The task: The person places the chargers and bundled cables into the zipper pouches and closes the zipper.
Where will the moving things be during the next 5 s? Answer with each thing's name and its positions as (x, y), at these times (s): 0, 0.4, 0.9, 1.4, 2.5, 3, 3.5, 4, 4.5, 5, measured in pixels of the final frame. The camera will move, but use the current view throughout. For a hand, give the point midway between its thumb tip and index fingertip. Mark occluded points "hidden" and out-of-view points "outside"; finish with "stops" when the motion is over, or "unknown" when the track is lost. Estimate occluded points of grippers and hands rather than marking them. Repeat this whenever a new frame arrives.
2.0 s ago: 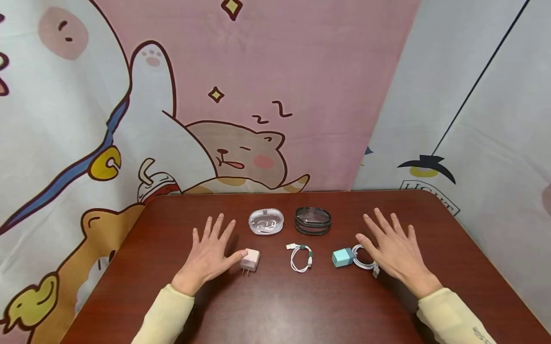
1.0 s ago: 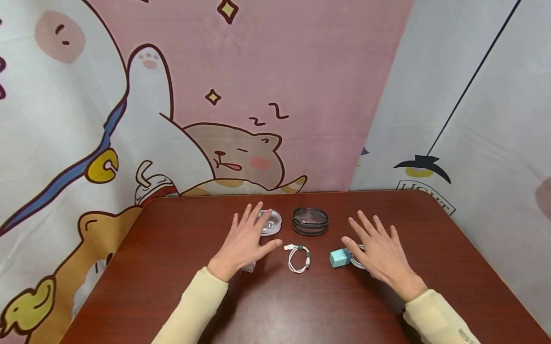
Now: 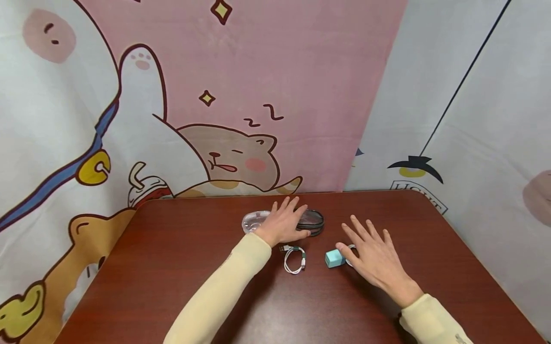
black-rimmed clear zipper pouch: (308, 223) (309, 222) (304, 221) (290, 246) (284, 283) (280, 287) (278, 282) stops
left hand: (315, 219) (317, 222) (310, 217) (293, 238) (279, 269) (272, 269) (276, 266) stops
right hand: (347, 237) (349, 238) (348, 238) (328, 247) (303, 264) (301, 272) (308, 262) (363, 236) (366, 245) (376, 250)

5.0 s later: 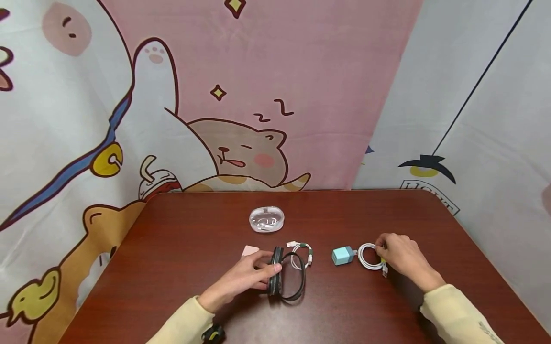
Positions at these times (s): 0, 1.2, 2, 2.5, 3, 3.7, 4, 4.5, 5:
coiled white cable with yellow tie: (372, 257) (305, 261) (296, 258) (294, 268) (296, 279) (292, 271) stops
right hand: (385, 250) (322, 252) (312, 251) (309, 258) (309, 267) (303, 266) (298, 277) (299, 288) (323, 252)

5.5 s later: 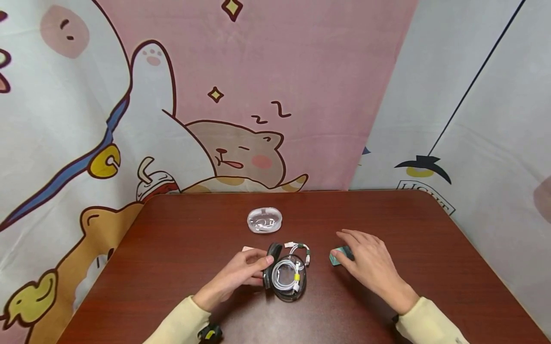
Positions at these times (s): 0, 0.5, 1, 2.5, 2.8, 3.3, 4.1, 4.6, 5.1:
teal charger: (339, 255) (339, 255) (340, 255) (342, 263) (330, 261) (308, 268) (295, 283) (293, 280) (293, 278)
right hand: (341, 243) (340, 247) (345, 257) (347, 265) (336, 263) (313, 268) (301, 281) (303, 279) (318, 263)

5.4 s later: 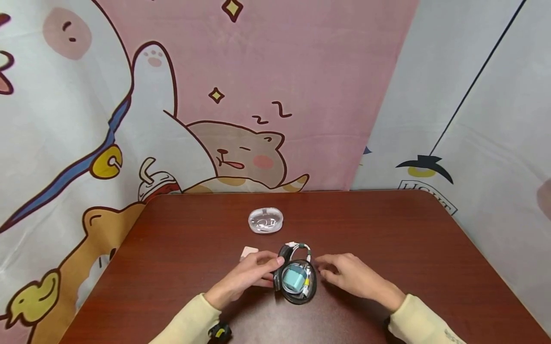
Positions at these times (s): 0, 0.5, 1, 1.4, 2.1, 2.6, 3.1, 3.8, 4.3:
black-rimmed clear zipper pouch: (295, 279) (296, 278) (297, 278) (297, 279) (298, 278) (302, 272) (308, 287) (304, 286) (297, 267)
coiled white cable with yellow tie: (296, 280) (296, 280) (296, 280) (296, 280) (299, 281) (303, 271) (309, 284) hidden hidden
teal charger: (294, 278) (294, 278) (294, 278) (294, 278) (296, 278) (302, 275) (307, 290) (304, 286) (297, 266)
coiled white cable with green tie: (300, 253) (300, 253) (300, 253) (300, 253) (300, 253) (300, 253) (300, 253) (300, 253) (296, 240)
left hand: (288, 260) (290, 265) (294, 275) (297, 276) (295, 265) (302, 264) (302, 274) (306, 297) (302, 277)
right hand: (324, 268) (324, 273) (323, 268) (314, 268) (314, 264) (313, 254) (313, 267) (313, 259) (324, 274)

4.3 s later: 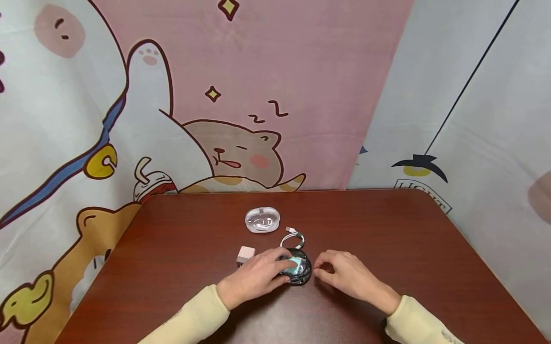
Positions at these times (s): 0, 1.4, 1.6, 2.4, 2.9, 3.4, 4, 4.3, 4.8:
teal charger: (294, 266) (293, 266) (295, 268) (296, 272) (294, 272) (293, 274) (292, 278) (291, 273) (295, 272)
left hand: (299, 276) (300, 277) (299, 280) (310, 276) (308, 284) (303, 289) (307, 285) (307, 290) (304, 292)
right hand: (321, 273) (321, 283) (325, 281) (320, 273) (322, 279) (320, 272) (317, 281) (317, 285) (320, 281)

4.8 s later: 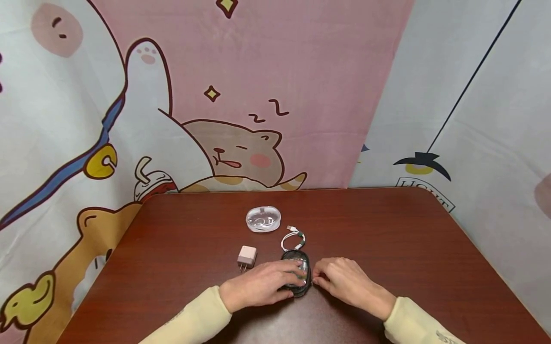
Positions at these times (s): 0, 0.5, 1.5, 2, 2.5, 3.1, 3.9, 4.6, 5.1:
left hand: (305, 292) (300, 293) (309, 282) (305, 289) (303, 291) (308, 288) stops
right hand: (321, 281) (324, 276) (318, 281) (325, 278) (328, 278) (325, 281) (325, 282) (324, 276) (320, 268)

